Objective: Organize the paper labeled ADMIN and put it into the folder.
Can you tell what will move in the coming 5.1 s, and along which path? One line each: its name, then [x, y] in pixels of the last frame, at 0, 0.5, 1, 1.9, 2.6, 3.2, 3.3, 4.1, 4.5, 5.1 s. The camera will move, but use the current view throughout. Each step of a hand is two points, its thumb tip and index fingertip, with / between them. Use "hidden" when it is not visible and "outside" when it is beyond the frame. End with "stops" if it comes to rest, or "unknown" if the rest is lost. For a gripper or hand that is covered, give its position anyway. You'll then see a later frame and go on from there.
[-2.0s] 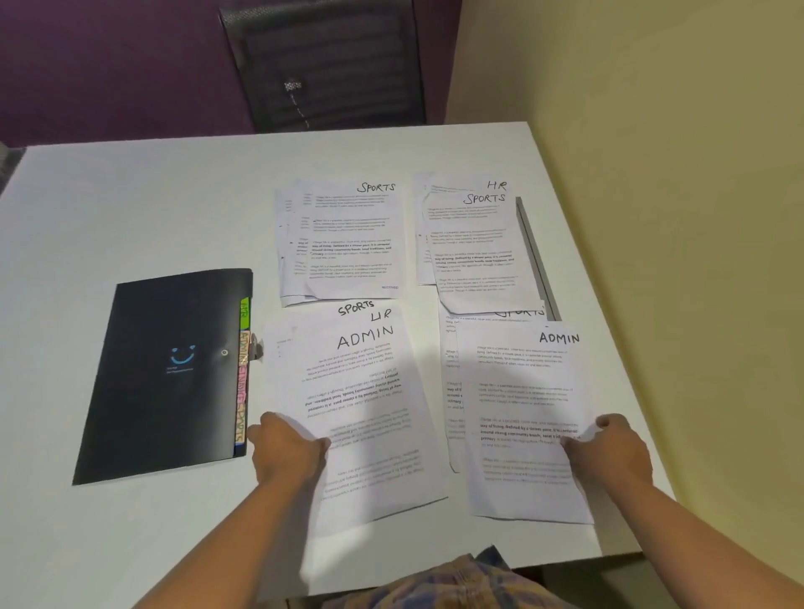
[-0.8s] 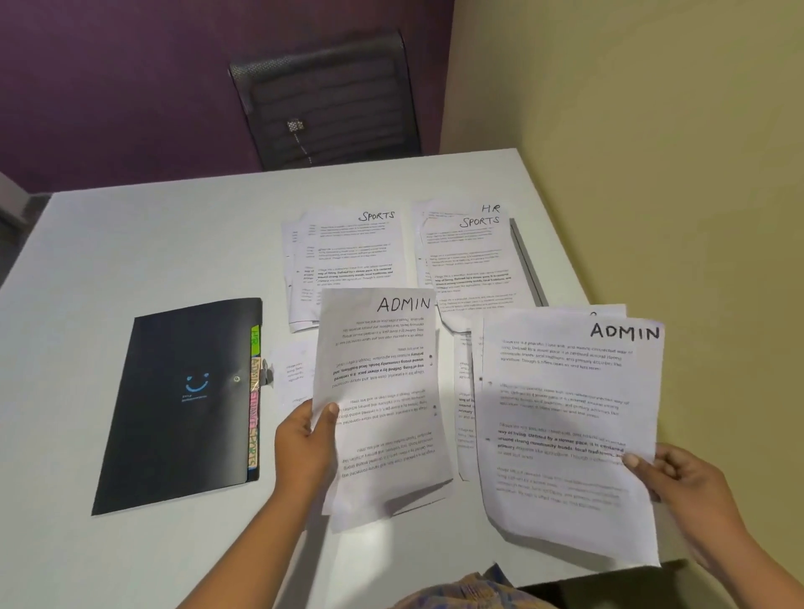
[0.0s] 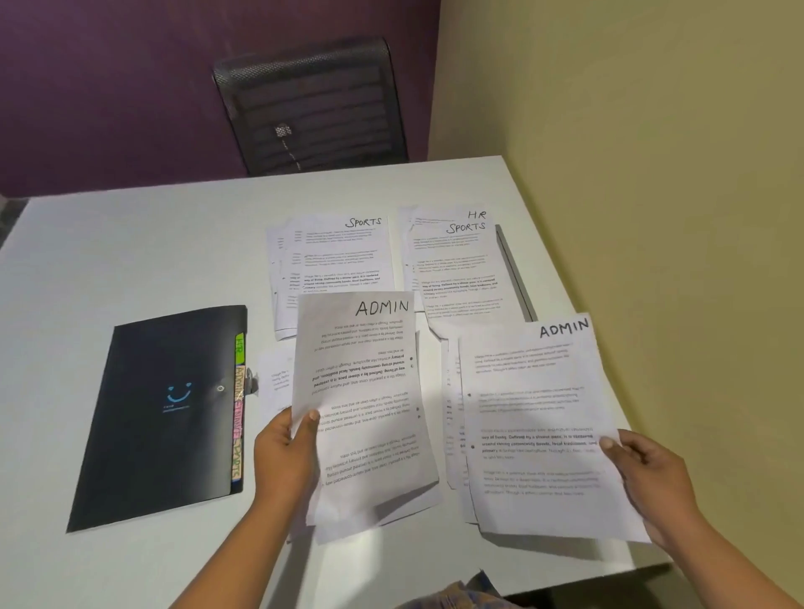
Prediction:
paper sheet labeled ADMIN: [364, 404] [349, 343] [415, 295] hidden hidden hidden hidden hidden hidden hidden
paper sheet labeled ADMIN: [543, 427] [443, 420] [423, 398] [416, 387] [425, 306] [423, 311] stops
paper sheet labeled ADMIN: hidden hidden hidden hidden hidden [281, 255] [282, 249] [286, 253] [303, 228] [267, 247]
left hand: [313, 411]/[318, 401] [352, 393]/[360, 384] [365, 408]/[370, 392] [363, 399]/[363, 381] [297, 303]/[281, 300] [318, 297]/[298, 296] [315, 292]/[307, 293] [306, 278]/[277, 283] [297, 285]/[293, 273] [262, 255]/[270, 268]
right hand: [599, 439]/[599, 433] [488, 412]/[482, 407] [463, 409]/[466, 394] [455, 394]/[460, 389] [457, 300]/[455, 304] stops

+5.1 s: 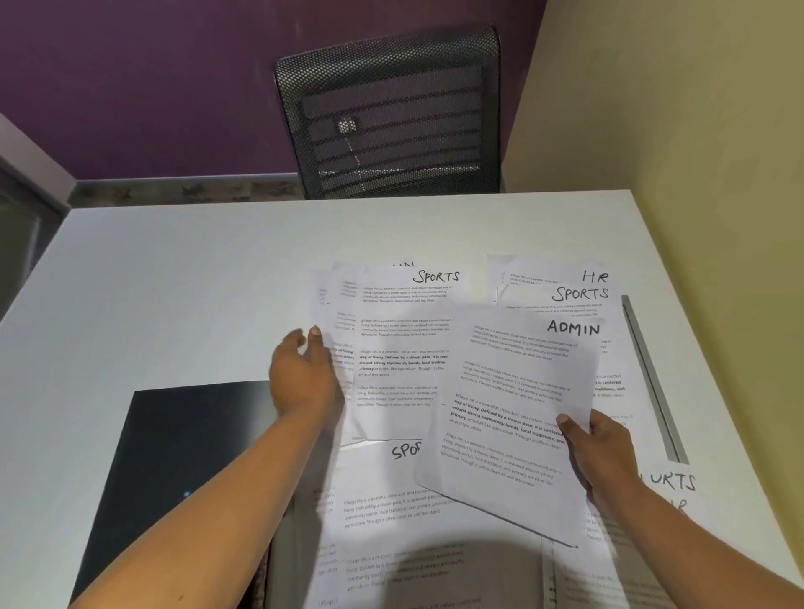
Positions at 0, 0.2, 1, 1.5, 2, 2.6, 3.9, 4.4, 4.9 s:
paper sheet labeled ADMIN: hidden hidden hidden hidden hidden [540, 332] [346, 429] hidden hidden
paper sheet labeled ADMIN: [513, 414] [517, 418] [513, 419] [515, 418] [518, 417] [549, 376] [453, 474] hidden hidden
paper sheet labeled ADMIN: [320, 314] [318, 314] [331, 317] [312, 310] [236, 244] [510, 586] outside outside outside
left hand: [313, 331]/[322, 343] [351, 350]/[323, 344] [355, 364]/[319, 372] [296, 316]/[297, 325] [131, 245]/[141, 244] [394, 551]/[396, 533] outside outside [422, 585]/[431, 569]
right hand: [561, 415]/[560, 408] [566, 418]/[564, 411] [561, 419]/[560, 411] [562, 417]/[562, 411] [568, 418]/[565, 410] [588, 524]/[600, 544] outside outside [614, 580]/[589, 589]

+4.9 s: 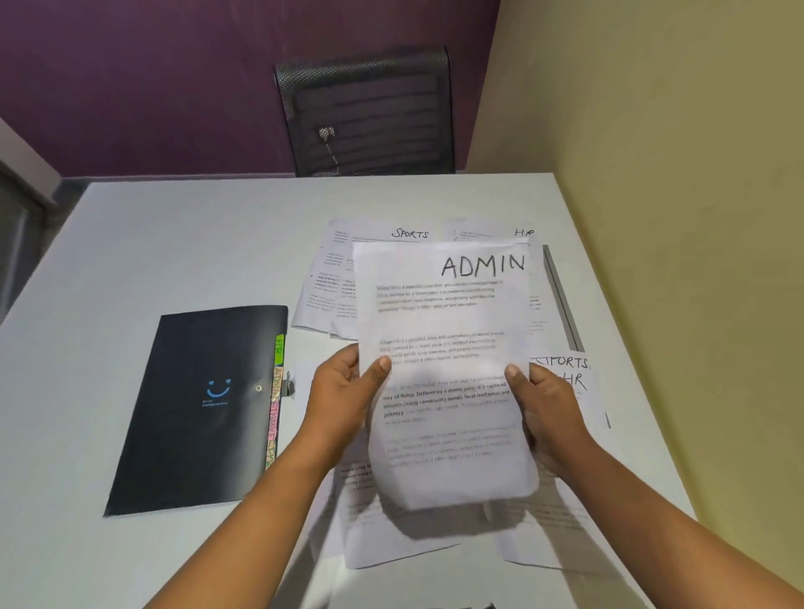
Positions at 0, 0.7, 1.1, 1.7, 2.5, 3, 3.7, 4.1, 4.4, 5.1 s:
paper sheet labeled ADMIN: hidden hidden hidden hidden hidden hidden hidden [392, 229] [399, 219] [464, 211]
paper sheet labeled ADMIN: [446, 374] [407, 292] [393, 307] [391, 316] [391, 316] [386, 314] [355, 323] [388, 275] [380, 266] [458, 268]
paper sheet labeled ADMIN: hidden hidden hidden hidden [537, 263] [568, 252] [480, 315] [430, 418] [428, 419] [440, 378]
paper sheet labeled HR: [502, 230] [502, 230] [502, 230] [490, 220] [509, 245] [517, 278] stops
paper sheet labeled SPORTS: [540, 301] [540, 301] [495, 289] [487, 278] [479, 282] [478, 294] stops
left hand: [388, 360]/[394, 351] [357, 323]/[364, 318] [355, 329]/[358, 332] [355, 336]/[361, 339] [357, 337]/[357, 343] [352, 333]/[354, 337] [323, 362]/[334, 365] [374, 435]/[366, 404] [355, 423]/[359, 405] [393, 385]/[378, 360]
right hand: [506, 368]/[493, 376] [521, 304]/[520, 311] [511, 304]/[549, 313] [520, 296]/[527, 296] [544, 282]/[570, 285] [621, 243]/[615, 246] [547, 335]/[538, 337] [491, 408]/[482, 403] [496, 423]/[482, 406] [491, 376]/[495, 360]

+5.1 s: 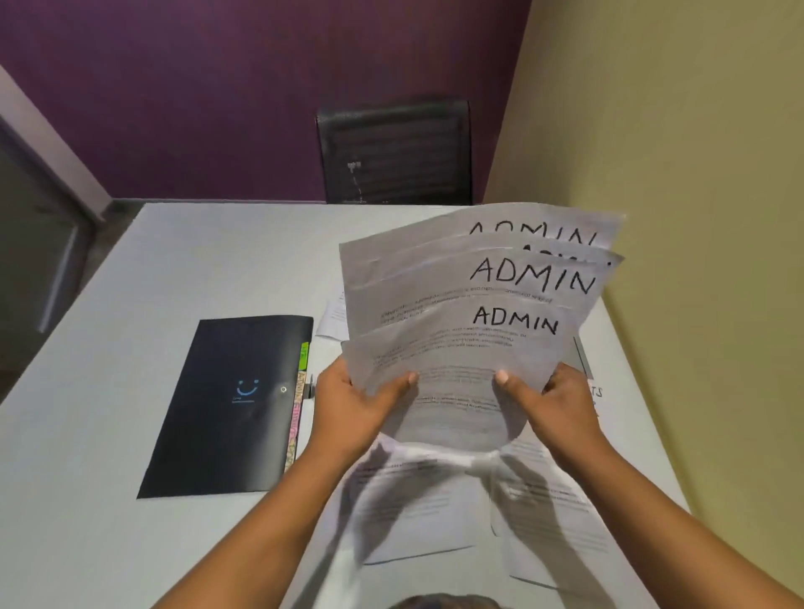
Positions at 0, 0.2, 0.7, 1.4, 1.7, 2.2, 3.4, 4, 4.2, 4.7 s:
paper sheet labeled ADMIN: [452, 374] [449, 397] [454, 391] [494, 361] [487, 372] [412, 392] [407, 423] [342, 390] [299, 375] [245, 400]
black smiley-face folder: [234, 402] [234, 402] [234, 402] [234, 402] [234, 402] [234, 402] [217, 392] [215, 397] [211, 404] [193, 406]
left hand: [411, 378]/[399, 353] [413, 384]/[405, 365] [418, 382]/[404, 392] [421, 419]/[421, 432] [410, 435]/[420, 434] [342, 445]/[330, 469] [249, 444]/[225, 428] [210, 476]/[225, 399] [206, 466]/[214, 406] [187, 457]/[191, 403]
right hand: [498, 376]/[502, 360] [485, 389]/[493, 369] [491, 394]/[492, 380] [530, 374]/[529, 362] [525, 393]/[516, 386] [458, 398]/[453, 400] [459, 436]/[459, 460] [398, 407]/[383, 405] [354, 392]/[342, 397] [301, 404]/[290, 427]

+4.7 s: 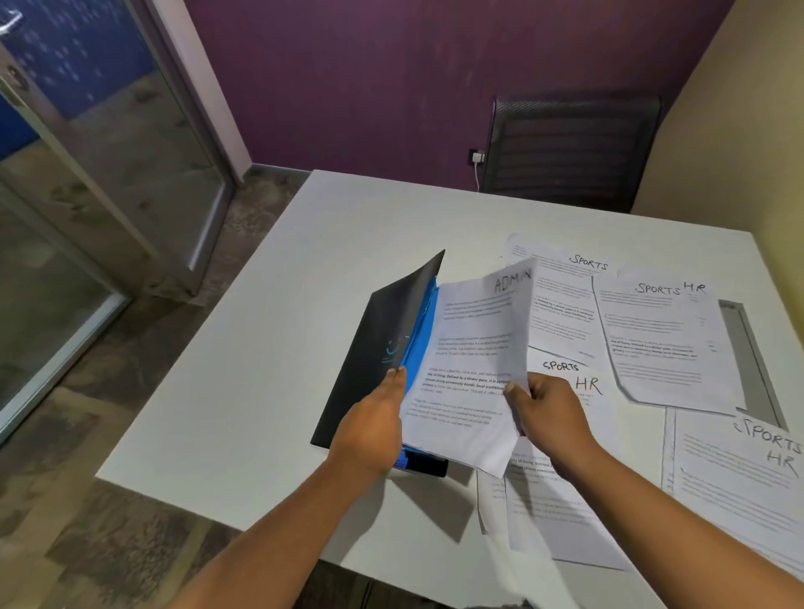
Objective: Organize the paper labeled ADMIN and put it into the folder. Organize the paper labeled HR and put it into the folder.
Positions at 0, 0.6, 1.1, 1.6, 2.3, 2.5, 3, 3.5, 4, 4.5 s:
paper sheet labeled ADMIN: [467, 367] [441, 358] [431, 353] [442, 353] hidden hidden hidden hidden hidden hidden
black smiley-face folder: [377, 362] [380, 354] [392, 352] [392, 353] [379, 358] stops
paper sheet labeled HR: [565, 477] [565, 477] [565, 477] [565, 477] [565, 477] [565, 477] [575, 458] [571, 466] [571, 462] [560, 444]
paper sheet labeled HR: [741, 496] [741, 496] [741, 496] [741, 496] [741, 496] [741, 496] [750, 533] [763, 543] outside [773, 503]
left hand: [389, 406]/[395, 358] [403, 399]/[403, 353] [423, 402]/[410, 348] [434, 411]/[423, 352] [429, 436]/[421, 402] [434, 424]/[425, 391] [554, 471]/[504, 454] [542, 485]/[510, 471] [545, 483]/[516, 474] [530, 463]/[530, 466]
right hand: [509, 382]/[502, 402] [464, 367]/[459, 375] [444, 377]/[445, 373] [486, 379]/[489, 365] [661, 513]/[667, 493] [675, 515]/[674, 496] outside outside outside outside

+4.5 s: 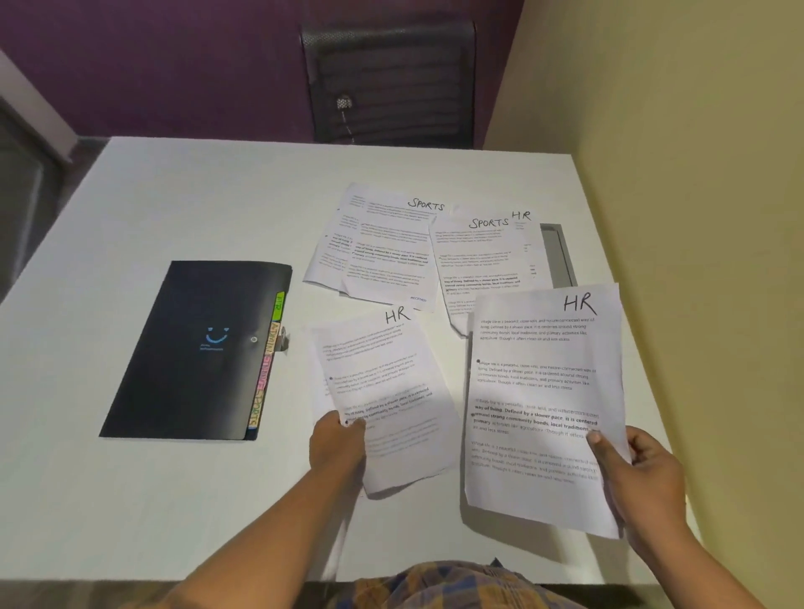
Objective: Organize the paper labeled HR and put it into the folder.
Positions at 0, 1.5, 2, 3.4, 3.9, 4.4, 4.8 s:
paper sheet labeled HR: [387, 396] hidden hidden hidden hidden [475, 182] [482, 169]
paper sheet labeled HR: [544, 408] [473, 353] [499, 292] [427, 243] [435, 271] [430, 235] [481, 195]
paper sheet labeled HR: [531, 254] [531, 254] [531, 254] [574, 215] [571, 259] [485, 352] [488, 351]
left hand: [357, 421]/[358, 425] [417, 363]/[421, 346] [422, 322]/[430, 325] [370, 301]/[380, 296] [375, 324]/[387, 316] [406, 351]/[423, 344] [415, 371]/[426, 353]
right hand: [591, 431]/[594, 434] [488, 373]/[495, 355] [527, 294]/[527, 289] [632, 224]/[621, 224] [636, 296]/[624, 293] [523, 382]/[517, 365] [508, 383]/[513, 361]

